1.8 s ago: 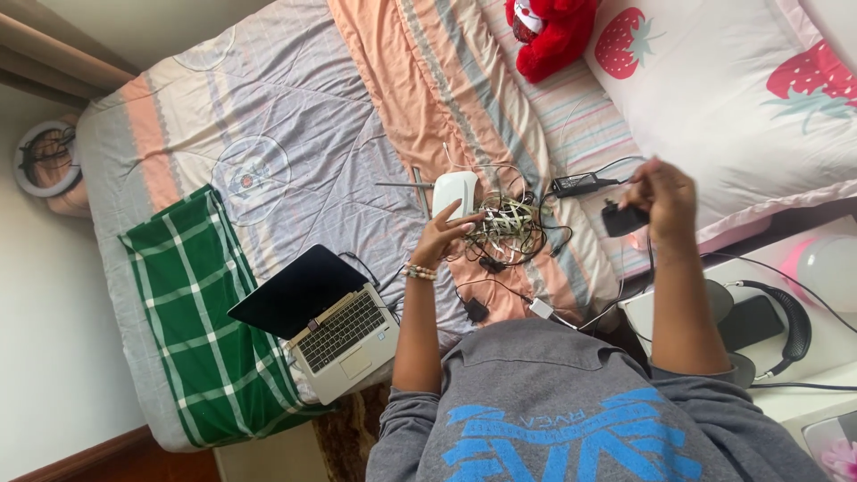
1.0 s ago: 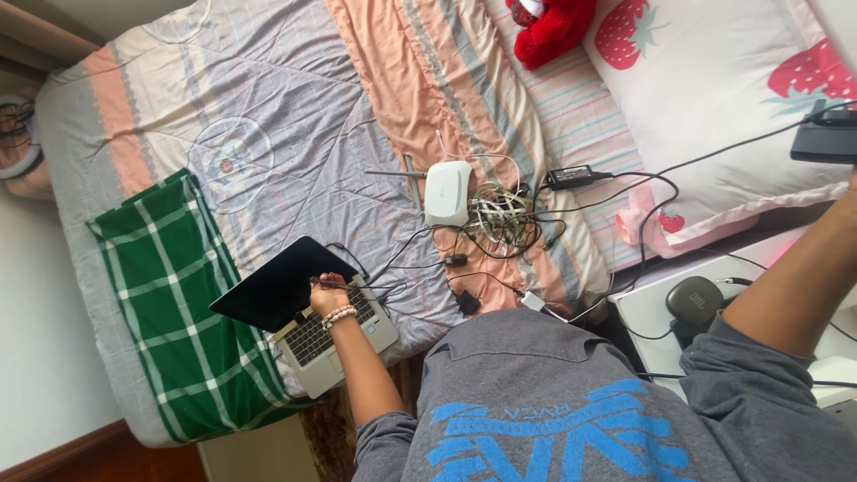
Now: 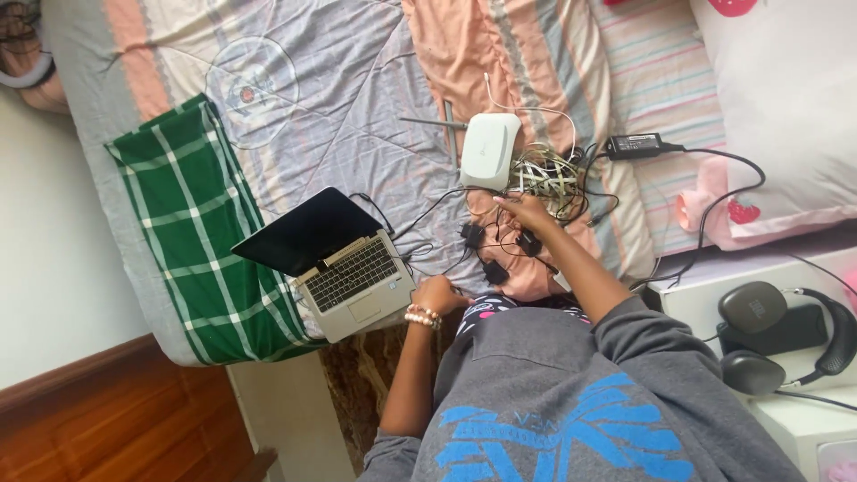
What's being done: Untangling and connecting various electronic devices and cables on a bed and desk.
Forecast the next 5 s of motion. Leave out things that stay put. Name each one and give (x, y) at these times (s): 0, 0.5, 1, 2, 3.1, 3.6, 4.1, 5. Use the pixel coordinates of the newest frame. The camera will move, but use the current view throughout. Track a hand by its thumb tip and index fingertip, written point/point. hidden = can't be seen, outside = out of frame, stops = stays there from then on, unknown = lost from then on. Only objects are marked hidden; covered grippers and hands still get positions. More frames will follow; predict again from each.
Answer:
black boxy power adapter with cord: (529, 242) (584, 215) (642, 215) (593, 231) stops
black two-pin charger with thin cable: (473, 234) (430, 266) (391, 221) (433, 232) (572, 246) (571, 293) (573, 299) (623, 248)
left hand: (471, 302)/(447, 294) (339, 255)/(359, 270) (207, 281)/(246, 282) (276, 276)/(315, 286) (496, 243)/(500, 253) (506, 273)/(515, 296) (541, 307)/(546, 326) (524, 269)/(543, 272)
right hand: (497, 199)/(501, 204) (580, 164)/(578, 176) (691, 162)/(681, 177) (531, 225)/(534, 231) (601, 184)/(580, 231) (545, 304)/(545, 288) (550, 313)/(564, 305) (650, 209)/(635, 213)

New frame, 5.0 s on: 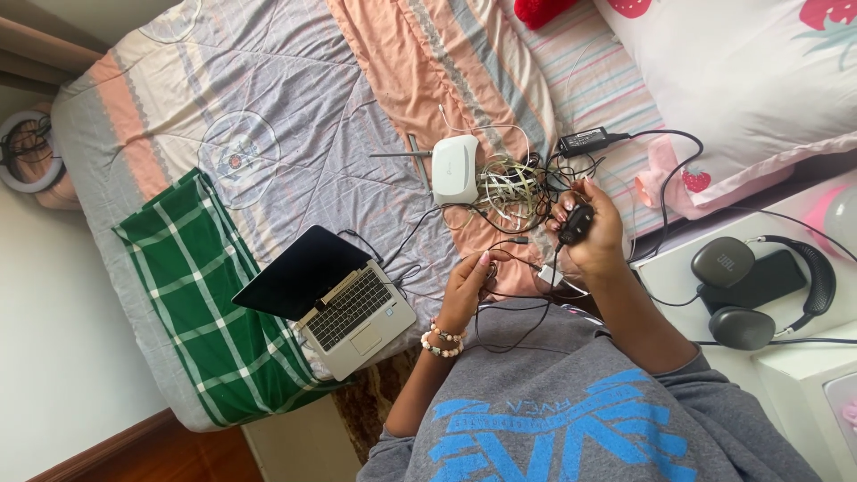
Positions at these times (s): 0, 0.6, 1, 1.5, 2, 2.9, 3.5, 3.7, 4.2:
black two-pin charger with thin cable: (576, 224) (541, 197) (572, 183) (636, 242) (789, 374) outside outside outside outside
left hand: (489, 258)/(508, 259) (513, 262)/(512, 247) (474, 251)/(489, 253) (484, 253)/(484, 276) (519, 274)/(526, 289) outside (764, 326)/(761, 303) (623, 245)/(633, 227) (566, 225)/(580, 212)
right hand: (588, 182)/(577, 189) (543, 203)/(538, 183) (586, 184)/(572, 169) (616, 247)/(633, 228) (810, 384)/(806, 364) outside outside outside outside

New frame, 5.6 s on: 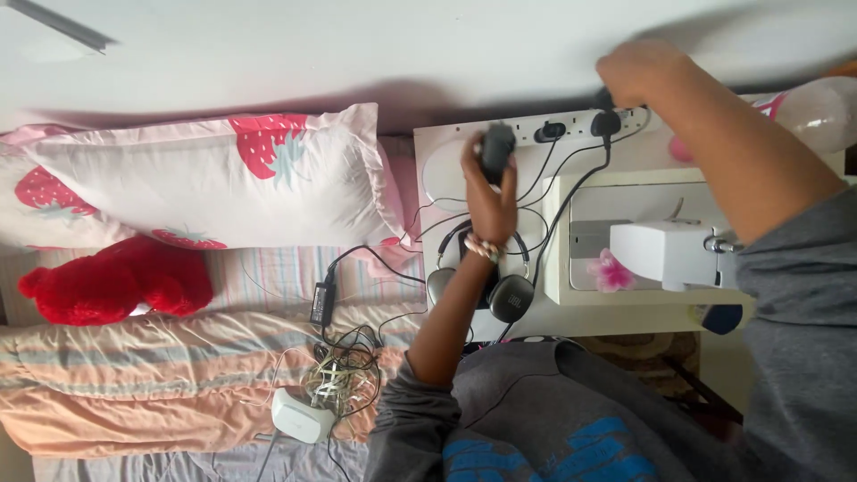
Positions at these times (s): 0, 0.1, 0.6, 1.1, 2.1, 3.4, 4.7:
black boxy power adapter with cord: (497, 150) (527, 176) (599, 160) (548, 107) (577, 119) (571, 118) (579, 120)
black two-pin charger with thin cable: (605, 99) (612, 105) (617, 117) (607, 104) hidden hidden hidden
left hand: (517, 163)/(485, 134) (545, 194)/(511, 157) (607, 174)/(578, 144) (559, 132)/(562, 89) (569, 125)/(579, 100) (559, 101)/(577, 105) (582, 131)/(593, 100)
right hand: (620, 99)/(617, 84) (635, 97)/(628, 89) (641, 116)/(632, 102) (619, 105)/(612, 106) (624, 133)/(610, 120) (613, 138)/(602, 130) (605, 148)/(586, 144)

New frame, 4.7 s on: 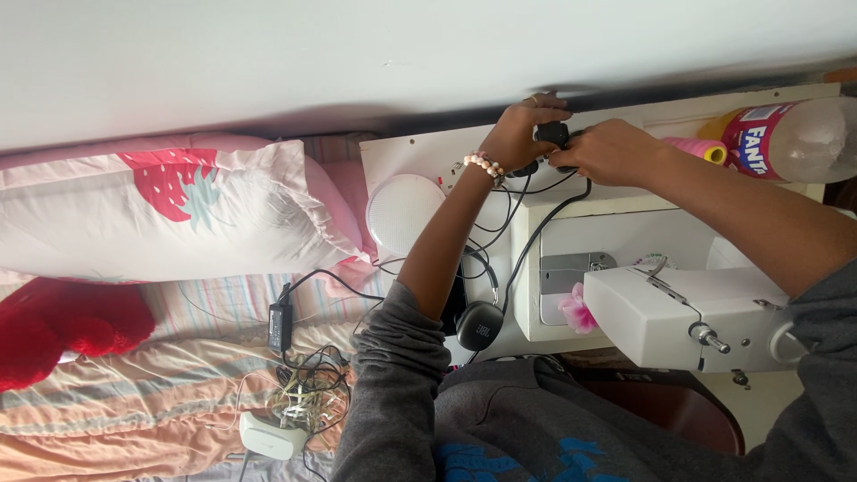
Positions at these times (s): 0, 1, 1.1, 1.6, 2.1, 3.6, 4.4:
black boxy power adapter with cord: (552, 134) (548, 138) (550, 141) (565, 145) hidden (263, 420) outside
left hand: (555, 149)/(567, 113) (540, 134)/(563, 118) (540, 135)/(567, 121) (557, 138)/(567, 134) (562, 132)/(572, 125) (321, 385)/(292, 357) outside
right hand: (580, 170)/(558, 163) (591, 159)/(577, 136) (592, 161)/(576, 138) (592, 172)/(591, 161) (579, 181)/(572, 158) (567, 160)/(571, 143) (439, 207)/(421, 178)

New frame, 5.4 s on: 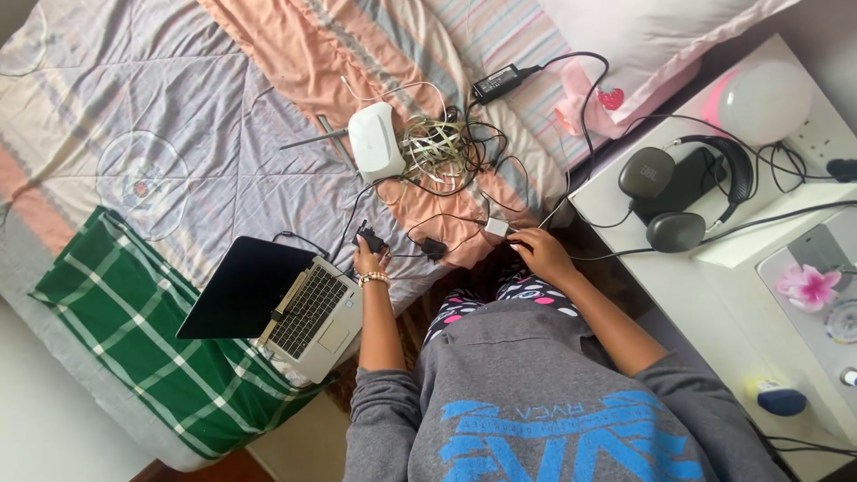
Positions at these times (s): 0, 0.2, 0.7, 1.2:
black boxy power adapter with cord: (371, 240) (372, 236) (366, 236) (399, 226)
left hand: (356, 234)/(367, 237) (360, 232)/(367, 237) (379, 226)/(361, 238) (573, 162)/(565, 145)
right hand: (514, 247)/(510, 237) (540, 252)/(537, 242) (639, 238)/(639, 224) (744, 200)/(752, 186)

